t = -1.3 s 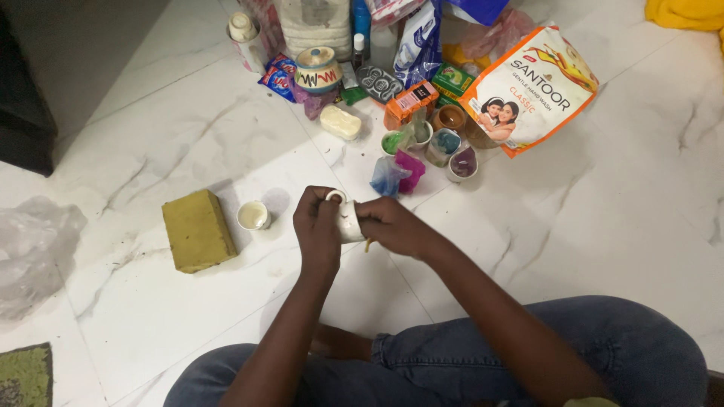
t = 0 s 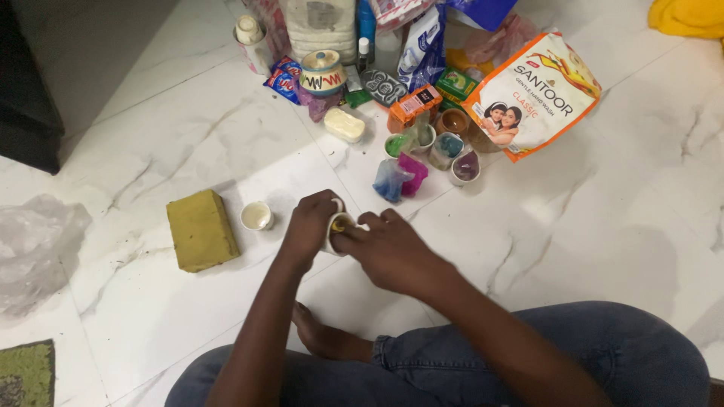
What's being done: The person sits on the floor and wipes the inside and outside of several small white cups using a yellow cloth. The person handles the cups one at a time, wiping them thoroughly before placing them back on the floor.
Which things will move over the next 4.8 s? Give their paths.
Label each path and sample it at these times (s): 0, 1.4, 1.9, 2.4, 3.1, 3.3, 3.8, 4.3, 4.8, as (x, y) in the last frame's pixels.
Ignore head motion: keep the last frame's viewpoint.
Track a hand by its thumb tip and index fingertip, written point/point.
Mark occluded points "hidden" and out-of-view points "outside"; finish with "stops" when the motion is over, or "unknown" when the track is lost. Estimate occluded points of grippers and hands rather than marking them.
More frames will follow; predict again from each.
small white cup: (337, 233) hidden (359, 203) (356, 216) (292, 188) (288, 190) (278, 195) stops
small white cup: (258, 216) (258, 216) (258, 216) (258, 216) (258, 216) (258, 216) (235, 224) (231, 218) (242, 223)
yellow cloth: (338, 226) (370, 173) (365, 181) (367, 237) (376, 209) (376, 211) (371, 222) (375, 243) (461, 165)
left hand: (334, 205)/(341, 217) (354, 211)/(357, 198) (359, 215)/(365, 198) (344, 212)/(352, 201) (288, 201)/(292, 203) (288, 205)/(286, 213) (274, 210)/(274, 217) (277, 206)/(255, 203) (315, 201)/(284, 181)
right hand: (368, 255)/(340, 246) (358, 213)/(357, 170) (364, 234)/(366, 188) (377, 246)/(365, 221) (370, 226)/(370, 213) (370, 229)/(372, 212) (367, 242)/(367, 217) (375, 264)/(376, 238) (447, 171)/(468, 158)

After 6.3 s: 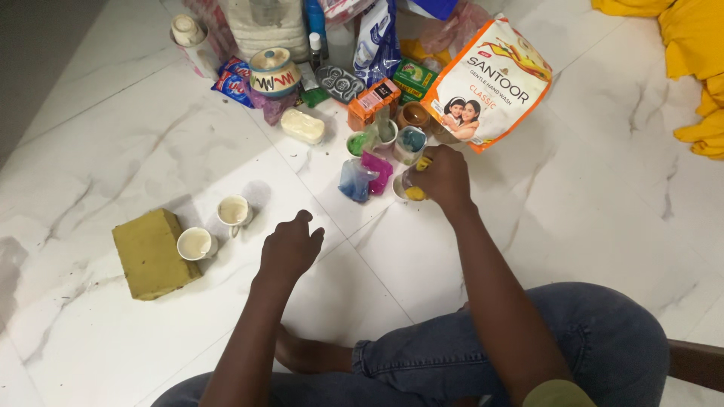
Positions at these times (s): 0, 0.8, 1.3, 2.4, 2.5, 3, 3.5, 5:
small white cup: (406, 188) (406, 188) (406, 188) (419, 202) (432, 205) (449, 357) (362, 290) (361, 287)
yellow cloth: (419, 181) (364, 221) (363, 238) (422, 223) (426, 220) (427, 290) (358, 244) (396, 209)
purple powder packet: (409, 179) (339, 217) (339, 229) (358, 232) stops
left hand: (323, 233)/(308, 219) (347, 233)/(342, 209) (347, 238)/(335, 233) (350, 234)/(344, 224) (352, 244)/(348, 236) (420, 270)/(397, 239) (376, 257)/(350, 232) (373, 248)/(367, 222)
right hand: (410, 175)/(421, 165) (354, 209)/(359, 207) (352, 229)/(342, 215) (415, 192)/(417, 188) (417, 191)/(420, 188) (399, 268)/(401, 261) (363, 239)/(361, 231) (403, 225)/(405, 199)

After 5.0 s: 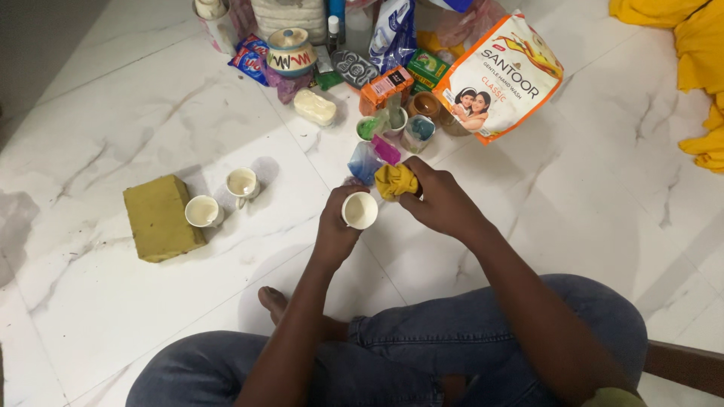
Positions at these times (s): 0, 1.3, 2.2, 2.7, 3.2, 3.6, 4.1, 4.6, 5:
small white cup: (360, 210) (364, 221) (371, 214) (345, 208) hidden hidden hidden (359, 213) (387, 217)
yellow cloth: (395, 181) (366, 229) (364, 224) (362, 220) (360, 231) (354, 220) (346, 205) (377, 202) (412, 196)
left hand: (369, 221)/(365, 194) (356, 233)/(371, 201) (364, 230)/(373, 205) (352, 216)/(340, 186) (365, 227)/(364, 195) (363, 248)/(376, 224) (336, 187)/(351, 186) (380, 220)/(377, 237) (400, 238)/(383, 244)
right hand: (400, 197)/(405, 173) (364, 255)/(359, 223) (378, 262)/(370, 232) (359, 237)/(364, 217) (376, 231)/(360, 220) (370, 246)/(375, 246) (374, 218)/(367, 190) (358, 229)/(358, 199) (402, 255)/(393, 238)

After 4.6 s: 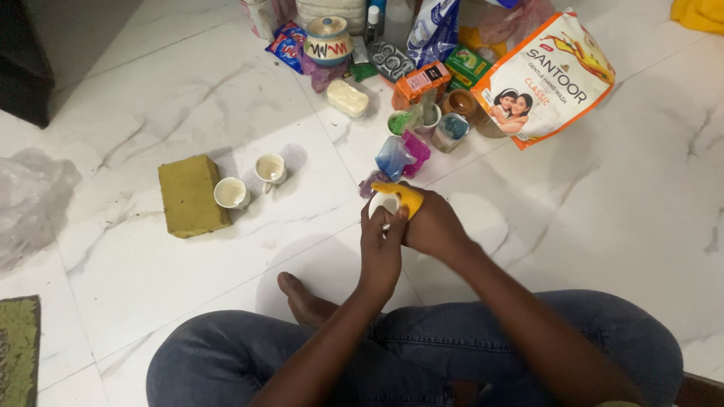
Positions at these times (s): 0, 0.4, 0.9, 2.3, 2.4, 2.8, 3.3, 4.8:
small white cup: (384, 206) (414, 212) (386, 195) (268, 212) (267, 210) (260, 197) stops
yellow cloth: (403, 196) (440, 193) (414, 179) (413, 189) (426, 184) (408, 199) (364, 195) (365, 171)
blue and pink powder packets: (403, 155) (403, 155) (403, 155) (403, 155) (403, 155) (403, 155) (346, 145) (333, 141)
green powder packet: (402, 121) (402, 121) (402, 121) (402, 121) (402, 121) (402, 121) (402, 121) (343, 126)
left hand: (404, 215)/(399, 232) (425, 234)/(407, 239) (412, 214)/(393, 208) (286, 220)/(268, 211) (299, 209)/(281, 198) (379, 218)/(378, 191) (357, 197)/(334, 166) (342, 178)/(331, 155)
right hand: (381, 222)/(383, 192) (425, 252)/(416, 234) (421, 188)/(393, 224) (422, 199)/(422, 185) (431, 192)/(435, 183) (417, 202)/(415, 193) (365, 201)/(359, 186) (382, 170)/(353, 123)

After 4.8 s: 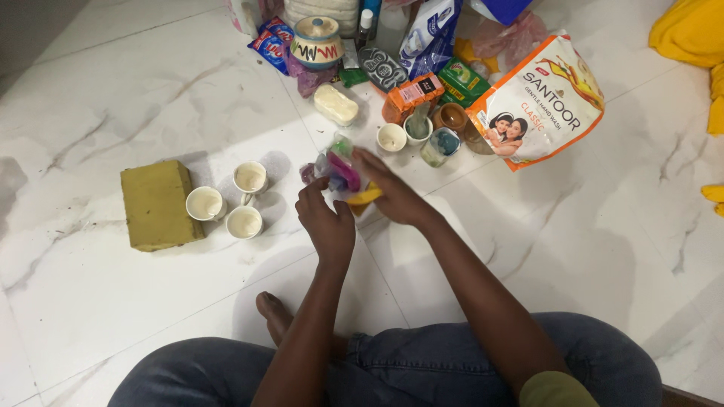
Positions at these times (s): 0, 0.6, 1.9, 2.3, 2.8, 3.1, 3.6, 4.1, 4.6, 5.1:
small white cup: (391, 138) (391, 138) (394, 146) (365, 187) (361, 189) (359, 191) (372, 198) (384, 200) (360, 179) (358, 181)
yellow cloth: (363, 197) (375, 184) (392, 175) (386, 201) (342, 201) (352, 206) (369, 190) (395, 214) (421, 150) (357, 188)
left hand: (338, 204)/(328, 179) (337, 203)/(320, 175) (354, 208)/(351, 181) (384, 213)/(358, 167) (375, 206)/(359, 177) (375, 222)/(365, 183) (374, 215)/(373, 182) (379, 221)/(380, 181) (360, 195)/(347, 161) (364, 197)/(361, 169)
right hand: (380, 195)/(353, 147) (391, 191)/(369, 152) (411, 185)/(395, 166) (395, 200)/(386, 193) (357, 211)/(345, 189) (372, 212)/(354, 205) (386, 211)/(378, 215) (391, 206)/(395, 209) (437, 140)/(424, 128) (377, 220)/(364, 206)

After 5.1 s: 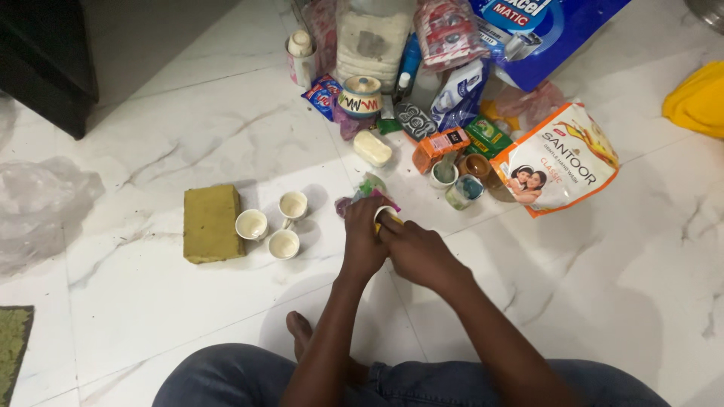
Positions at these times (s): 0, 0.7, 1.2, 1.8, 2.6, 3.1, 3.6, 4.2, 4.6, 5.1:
small white cup: (385, 218) (381, 202) (391, 221) (393, 220) (384, 204) (397, 211) (411, 218) (326, 212) (311, 227) (317, 230)
yellow cloth: (385, 223) (385, 232) (397, 233) (409, 209) (452, 180) (393, 183) (410, 194) (425, 206) (476, 199) (467, 208)
left hand: (390, 231)/(390, 205) (397, 223)/(383, 189) (387, 244)/(396, 204) (411, 235)/(395, 198) (396, 226)/(376, 188) (378, 207)/(379, 203) (425, 241)/(416, 235) (349, 215)/(333, 217) (330, 235)/(316, 235) (330, 242)/(322, 238)
right hand: (400, 254)/(389, 240) (387, 243)/(372, 223) (401, 262)/(391, 233) (416, 229)/(415, 200) (467, 187)/(461, 176) (403, 227)/(395, 199) (397, 241)/(409, 195) (411, 215)/(416, 213) (465, 202)/(479, 188) (465, 212)/(470, 201)

